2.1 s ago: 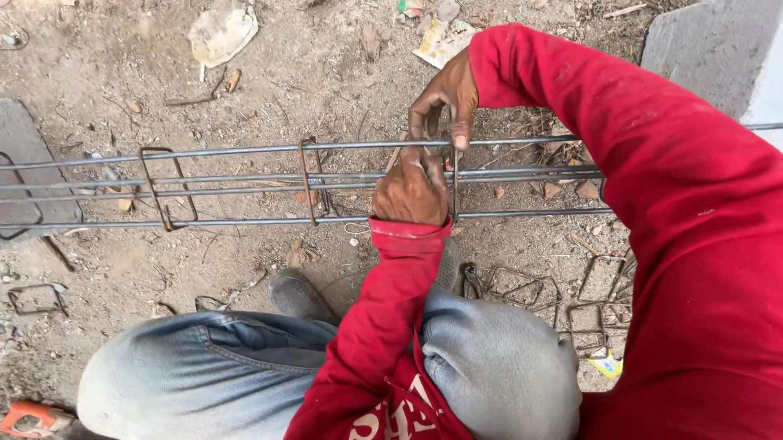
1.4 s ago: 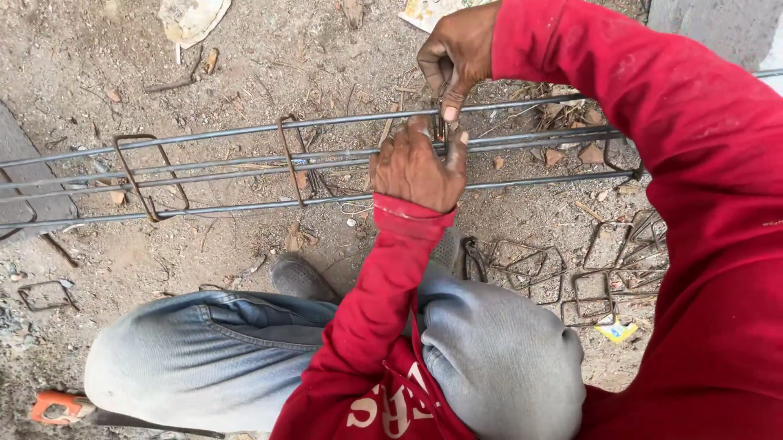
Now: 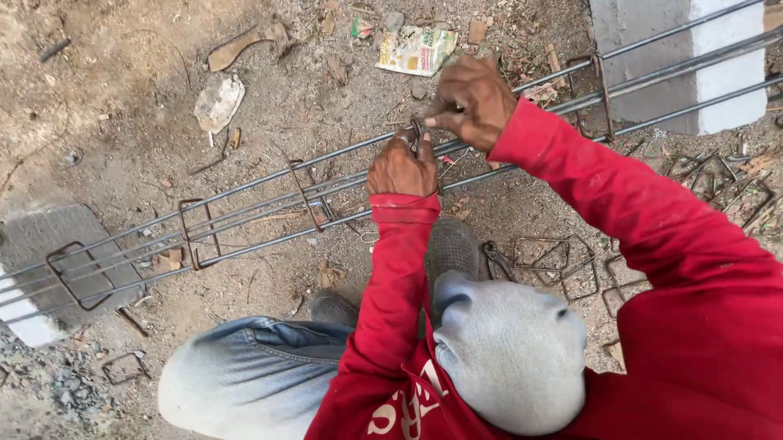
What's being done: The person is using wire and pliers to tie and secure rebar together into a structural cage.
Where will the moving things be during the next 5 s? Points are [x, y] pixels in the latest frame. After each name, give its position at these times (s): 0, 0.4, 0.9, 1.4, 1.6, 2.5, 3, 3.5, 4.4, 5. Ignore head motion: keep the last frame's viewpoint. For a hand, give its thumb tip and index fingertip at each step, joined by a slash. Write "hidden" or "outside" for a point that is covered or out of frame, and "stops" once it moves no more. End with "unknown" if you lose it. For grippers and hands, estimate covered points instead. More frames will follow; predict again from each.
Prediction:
left hand: [423, 135]/[411, 136] [427, 131]/[410, 137] [449, 162]/[439, 160] [434, 165]/[431, 176] [438, 170]/[425, 171] [435, 178]/[429, 157] [372, 267]/[378, 248] [298, 275]/[295, 267] [240, 231]/[238, 223] [228, 224]/[231, 220]
right hand: [429, 124]/[441, 119] [447, 141]/[438, 133] [464, 137]/[465, 140] [452, 149]/[454, 145] [446, 144]/[451, 140] [446, 166]/[453, 157] [452, 164]/[459, 155] [451, 170]/[460, 161] [497, 147]/[517, 153] [514, 150]/[534, 159]

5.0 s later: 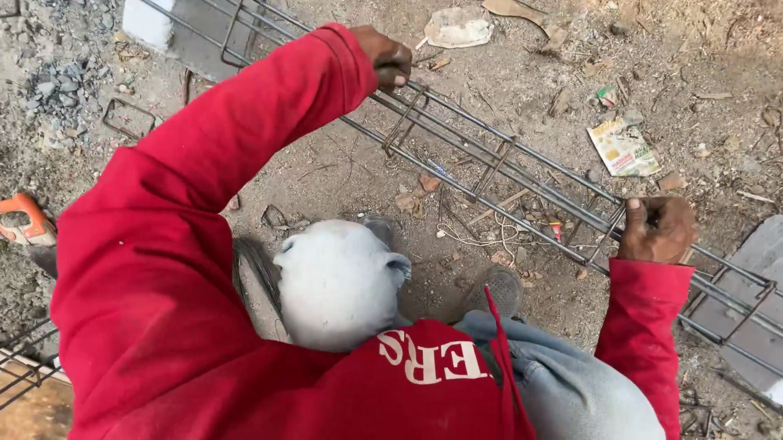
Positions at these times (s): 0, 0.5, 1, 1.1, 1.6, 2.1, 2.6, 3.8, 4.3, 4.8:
orange-handled pliers: [511, 314] [511, 314] [511, 314] [511, 314] [511, 314] [511, 314] [511, 314] [511, 314] [536, 371] [578, 291]
thin tie wire: hidden hidden hidden hidden [578, 167] [578, 132] [570, 110] hidden [581, 207] [575, 203]
right hand: [635, 209]/[643, 226] [632, 212]/[638, 221] [587, 160]/[593, 175] [583, 162]/[587, 176] [590, 159]/[595, 169] [586, 162]/[579, 157] [556, 154]/[583, 131] [478, 354]/[502, 354] [503, 376]/[508, 364] [550, 291]/[539, 297]

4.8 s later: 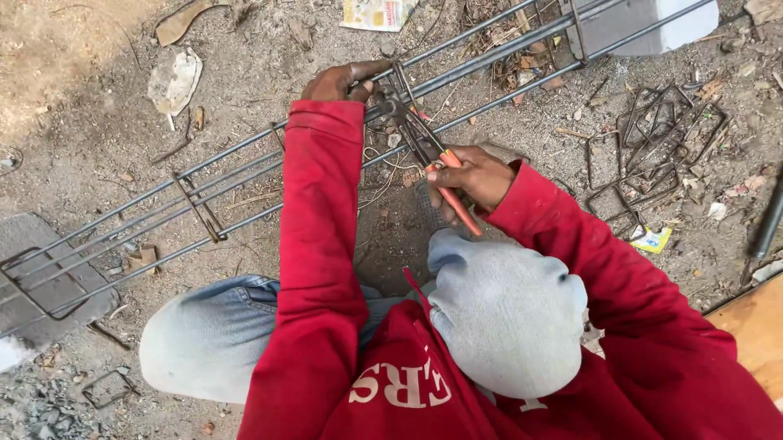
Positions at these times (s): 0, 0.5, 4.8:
orange-handled pliers: [431, 156] [498, 168] hidden
left hand: [367, 83]/[383, 60] [392, 87]/[395, 77] outside
right hand: [434, 171]/[437, 183] [519, 222]/[497, 172] unknown

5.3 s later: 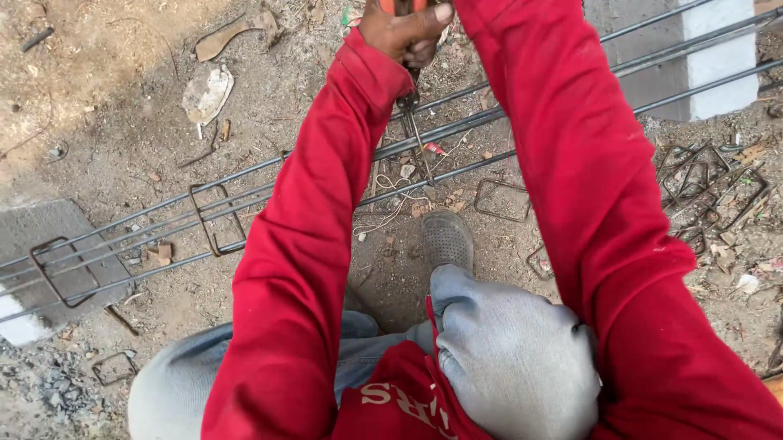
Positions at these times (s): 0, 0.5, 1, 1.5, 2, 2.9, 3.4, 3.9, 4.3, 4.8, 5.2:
orange-handled pliers: [406, 55] [380, 85] [355, 113] [345, 124] [549, 45] [555, 161] [564, 280] stops
thin tie wire: [409, 104] outside outside outside [330, 51] [349, 229] [368, 211] [374, 202] [384, 201] [392, 202] [391, 200]
left hand: [442, 12]/[428, 20] [459, 25]/outside [426, 31]/[404, 1] [397, 43]/[390, 14] [494, 81]/[483, 70] [328, 205]/[340, 199] [350, 204]/[361, 197] [364, 220]/[367, 210] [375, 204]/[376, 190] [386, 202]/[377, 187] [378, 201]/[373, 182]

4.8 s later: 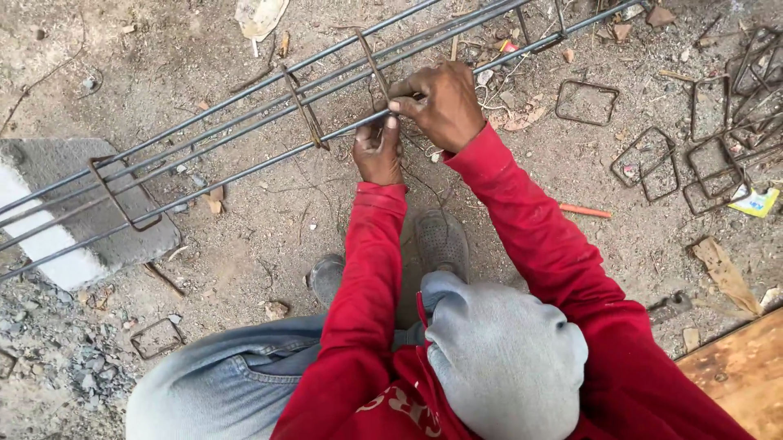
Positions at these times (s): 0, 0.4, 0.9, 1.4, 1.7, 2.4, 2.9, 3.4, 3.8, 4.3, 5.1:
orange-handled pliers: [580, 210] [580, 210] [580, 210] [580, 210] [580, 210] [580, 210] [580, 210] [580, 210] [580, 210] [580, 210] [576, 175]
thin tie wire: [398, 122] [396, 120] [409, 112] [410, 126] [415, 127] [424, 134] [405, 106] [399, 117] [397, 127] [399, 123] [402, 116]
left hand: [392, 119]/[380, 104] [382, 119]/[376, 97] [396, 112]/[391, 97] [401, 119]/[395, 106] [405, 118]/[396, 113] [408, 121]/[398, 118] [405, 107]/[395, 101] [400, 114]/[389, 102] [399, 141]/[396, 126] [512, 64]/[499, 61] [379, 120]/[384, 122]
right hand: [390, 104]/[394, 93] [389, 109]/[395, 92] [415, 83]/[423, 84] [436, 118]/[431, 115] [425, 116]/[422, 114] [438, 129]/[433, 123] [398, 83]/[389, 90] [396, 113]/[398, 108] [397, 114]/[399, 109] [434, 128]/[428, 109] [547, 205]/[565, 161]

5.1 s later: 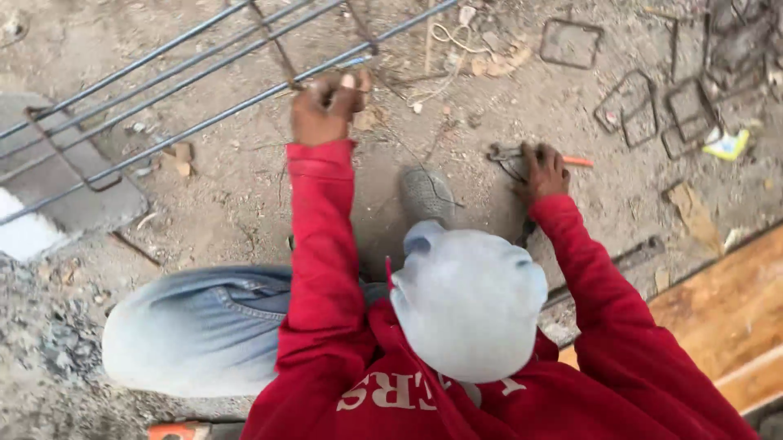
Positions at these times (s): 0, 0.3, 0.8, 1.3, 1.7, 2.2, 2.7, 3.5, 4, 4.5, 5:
orange-handled pliers: [529, 161] [513, 163] [399, 115] [391, 110] [393, 156] [396, 110] [431, 120] [453, 128] [459, 107] [455, 113] [418, 161]
thin tie wire: [373, 79] [372, 67] [391, 66] [392, 54] hidden hidden hidden hidden hidden hidden hidden
left hand: [350, 82]/[355, 86] [354, 79]/[366, 72] [385, 79]/[389, 83] [392, 78]/[397, 79] [401, 86]/[416, 45] [451, 45]/[479, 28] [488, 117]/[498, 107] [487, 110]/[472, 112] [502, 101]/[500, 94] [514, 110]/[499, 109] [446, 115]/[450, 75]
right hand: [505, 182]/[522, 140] [508, 178]/[514, 156] [425, 135]/[419, 79] [419, 112]/[418, 67] [436, 64]/[434, 92] [416, 135]/[456, 79] [466, 161]/[481, 149] [512, 116]/[520, 104] [481, 161]/[535, 129] [478, 182]/[497, 162] [472, 141]/[459, 172]

